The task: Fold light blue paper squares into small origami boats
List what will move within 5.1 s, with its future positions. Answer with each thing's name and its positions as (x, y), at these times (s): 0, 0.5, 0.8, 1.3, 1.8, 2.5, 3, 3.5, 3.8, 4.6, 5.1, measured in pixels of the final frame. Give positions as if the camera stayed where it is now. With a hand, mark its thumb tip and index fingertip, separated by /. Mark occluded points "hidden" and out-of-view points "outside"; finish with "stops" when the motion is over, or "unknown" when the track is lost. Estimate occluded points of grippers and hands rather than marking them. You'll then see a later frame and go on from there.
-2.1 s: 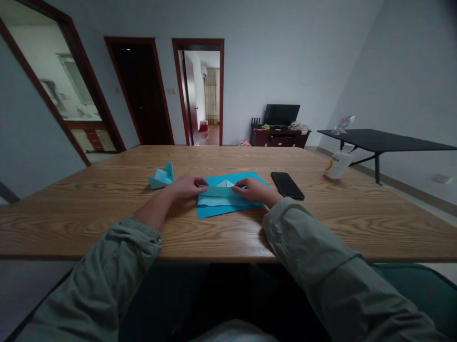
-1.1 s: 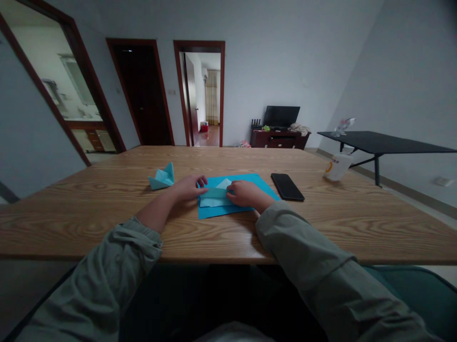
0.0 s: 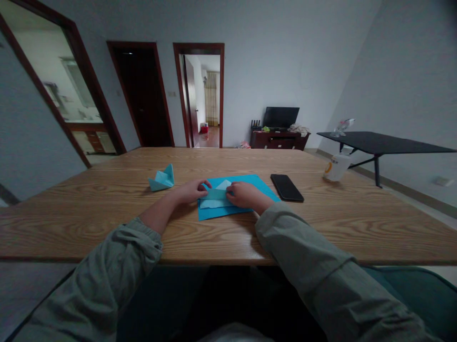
light blue origami paper: (220, 195) (220, 195) (226, 194) (230, 194) (231, 195) (231, 194) (231, 193) (233, 192) (232, 188) (229, 171) (230, 162)
left hand: (208, 194)/(211, 189) (212, 191)/(219, 184) (214, 194)/(222, 187) (218, 197)/(222, 188) (219, 198)/(222, 187) (225, 205)/(224, 190) unknown
right hand: (228, 195)/(230, 196) (228, 195)/(228, 193) (236, 195)/(232, 184) (253, 190)/(254, 187) (250, 191)/(247, 190) (250, 194)/(245, 192) (244, 193)/(247, 188) (241, 190)/(245, 191) (237, 186)/(241, 187) (237, 174)/(241, 175) (233, 176)/(230, 173)

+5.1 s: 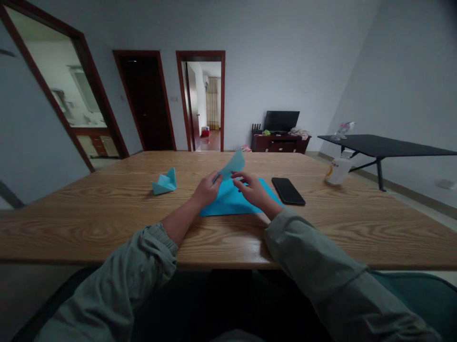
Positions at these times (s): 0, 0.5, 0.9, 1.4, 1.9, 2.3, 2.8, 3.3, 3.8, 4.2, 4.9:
light blue origami paper: (231, 166) (229, 172) (228, 186) (229, 196) (227, 193) stops
left hand: (223, 176)/(228, 173) (215, 172)/(219, 173) (213, 189)/(212, 182) (212, 208)/(217, 196) (212, 194)/(216, 193) (209, 194)/(211, 189) stops
right hand: (235, 180)/(232, 177) (250, 173)/(250, 172) (247, 186)/(249, 185) (249, 196)/(250, 195) (239, 201)/(238, 196) (244, 194)/(241, 191) (244, 195)/(242, 191) (244, 195)/(242, 191) (249, 192)/(246, 186) (253, 194)/(254, 192) (252, 192)/(254, 188)

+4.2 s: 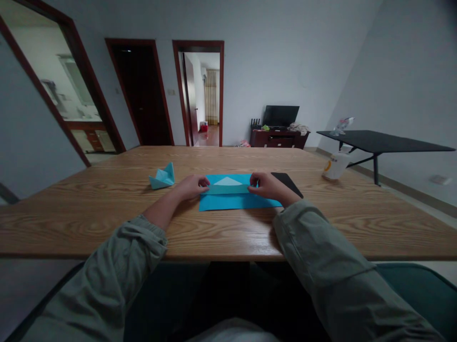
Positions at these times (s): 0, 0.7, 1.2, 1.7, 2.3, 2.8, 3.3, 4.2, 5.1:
light blue origami paper: (228, 186) (228, 186) (228, 187) (228, 188) (229, 189) (229, 185) (229, 183) (227, 178) (225, 170)
left hand: (209, 189)/(209, 186) (209, 189)/(210, 186) (209, 188)/(210, 186) (208, 190)/(209, 188) (212, 195)/(209, 192) (212, 193)/(210, 188) (210, 190)/(209, 189) (209, 185)/(206, 183) (214, 160)/(210, 163)
right hand: (252, 188)/(253, 186) (251, 186)/(252, 182) (251, 186)/(247, 184) (250, 190)/(247, 187) (250, 190)/(249, 189) (249, 189)/(248, 190) (248, 189)/(248, 189) (246, 185)/(249, 187) (235, 182)/(232, 169)

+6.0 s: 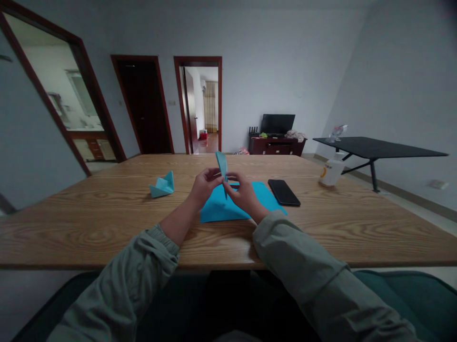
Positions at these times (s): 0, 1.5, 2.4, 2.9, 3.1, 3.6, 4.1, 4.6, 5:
light blue origami paper: (223, 170) (224, 172) (224, 176) (224, 188) (225, 187) (228, 184) (226, 184) (225, 186) (224, 197)
left hand: (225, 178)/(221, 170) (227, 183)/(223, 176) (222, 183)/(221, 167) (214, 182)/(219, 178) (215, 181)/(217, 177) (213, 179)/(215, 174) (219, 183)/(217, 176) (220, 190)/(219, 181) (219, 201)/(222, 198)
right hand: (224, 183)/(225, 176) (227, 187)/(225, 175) (228, 183)/(225, 173) (236, 183)/(230, 176) (238, 181)/(235, 176) (240, 181)/(236, 171) (241, 183)/(233, 176) (235, 187)/(232, 178) (234, 198)/(233, 195)

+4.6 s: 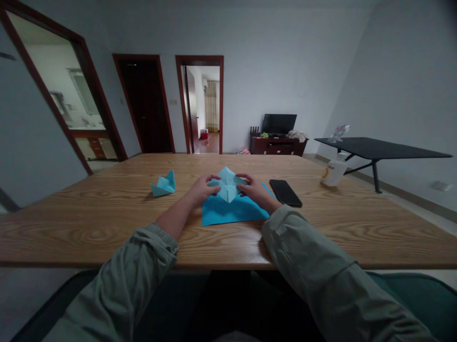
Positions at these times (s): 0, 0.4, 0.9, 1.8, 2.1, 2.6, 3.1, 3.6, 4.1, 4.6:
light blue origami paper: (227, 185) (226, 197) (228, 198) (227, 200) (226, 200) (226, 200) (217, 174) (224, 179) (228, 185) (219, 179)
left hand: (222, 189)/(221, 180) (220, 200)/(223, 197) (219, 204)/(222, 200) (224, 198)/(222, 196) (224, 200)/(223, 191) (228, 194)/(224, 181) (215, 173)/(214, 169) (220, 177)/(222, 173) (227, 185)/(226, 179) (221, 180)/(218, 177)
right hand: (237, 186)/(234, 177) (236, 198)/(235, 194) (239, 203)/(235, 197) (233, 197)/(230, 194) (232, 196)/(231, 188) (231, 190)/(230, 183) (233, 181)/(232, 176) (229, 187)/(229, 189) (229, 189)/(224, 179) (230, 190)/(228, 170)

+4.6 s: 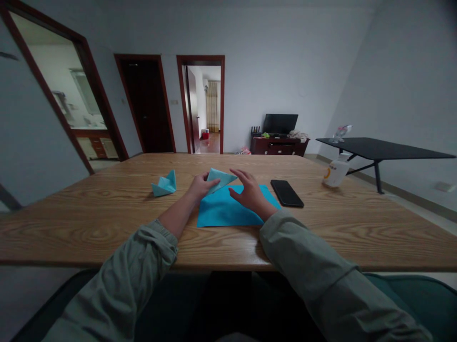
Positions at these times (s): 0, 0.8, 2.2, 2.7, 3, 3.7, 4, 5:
light blue origami paper: (220, 180) (226, 177) (227, 183) (226, 186) (225, 187) (225, 186) (225, 190) (225, 200)
left hand: (222, 180)/(219, 177) (230, 184)/(232, 176) (222, 182)/(227, 172) (226, 180)/(225, 174) (223, 184)/(226, 177) (226, 189)/(224, 175) (226, 192)/(226, 188) (217, 200)/(221, 194)
right hand: (231, 190)/(230, 171) (229, 187)/(226, 173) (231, 185)/(229, 174) (234, 184)/(229, 174) (234, 186)/(226, 178) (230, 186)/(229, 172) (230, 189)/(224, 184) (237, 194)/(232, 191)

